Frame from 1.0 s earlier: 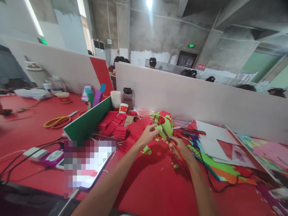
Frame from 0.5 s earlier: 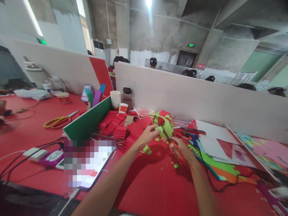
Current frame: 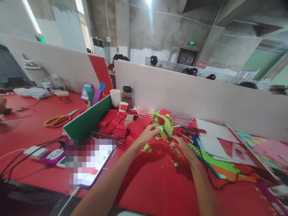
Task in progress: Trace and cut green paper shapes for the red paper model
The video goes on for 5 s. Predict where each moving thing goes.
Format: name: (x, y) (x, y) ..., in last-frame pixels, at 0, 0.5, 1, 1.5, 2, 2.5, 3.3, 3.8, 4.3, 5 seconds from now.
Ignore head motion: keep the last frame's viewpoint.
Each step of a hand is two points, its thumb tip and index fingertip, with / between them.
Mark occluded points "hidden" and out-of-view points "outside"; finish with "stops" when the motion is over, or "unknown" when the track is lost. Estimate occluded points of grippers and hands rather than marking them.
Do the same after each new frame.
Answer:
left hand: (162, 131)/(162, 133) (162, 131)/(161, 134) (163, 131)/(161, 133) (161, 124)/(158, 127) stops
right hand: (170, 143)/(164, 140) (169, 143)/(165, 143) (168, 143)/(166, 144) (168, 139)/(164, 141) (168, 140)/(163, 140) (168, 142)/(162, 139) (165, 141)/(161, 139) (165, 140)/(161, 139) (164, 140)/(161, 140) (167, 141)/(162, 140)

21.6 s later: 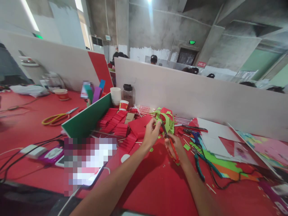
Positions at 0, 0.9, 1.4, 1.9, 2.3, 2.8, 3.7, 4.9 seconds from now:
red-handled scissors: (169, 140) (172, 141) (173, 141) (172, 141) (171, 141) (172, 141) (173, 141) (175, 142)
right hand: (164, 138)/(162, 141) (170, 140)/(164, 140) (170, 140)/(169, 144) (169, 139)/(167, 142) (169, 140)/(165, 141) (168, 140)/(164, 141) (171, 140)/(166, 141) (172, 140)/(166, 141)

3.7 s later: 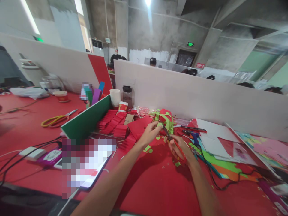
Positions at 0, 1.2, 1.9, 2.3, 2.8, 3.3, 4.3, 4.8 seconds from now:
red-handled scissors: (172, 142) (174, 143) (174, 143) (174, 142) (176, 140) (176, 137) (180, 136) (172, 137)
green paper sheet with cutouts: (164, 121) (164, 122) (164, 121) (164, 121) (164, 121) (162, 121) (153, 121) (143, 121)
small green paper shape: hidden hidden hidden hidden (162, 130) (167, 137) hidden hidden
left hand: (164, 126)/(160, 130) (163, 126)/(160, 131) (164, 128)/(160, 134) (164, 128)/(160, 134) (167, 130)/(160, 136) (172, 138)/(166, 143) (150, 121)/(146, 124) (156, 123)/(157, 131)
right hand: (170, 140)/(165, 142) (171, 141)/(165, 142) (171, 142)/(168, 145) (171, 141)/(169, 146) (172, 140)/(171, 144) (170, 137)/(170, 137) (175, 137)/(176, 138) (171, 142)/(169, 140)

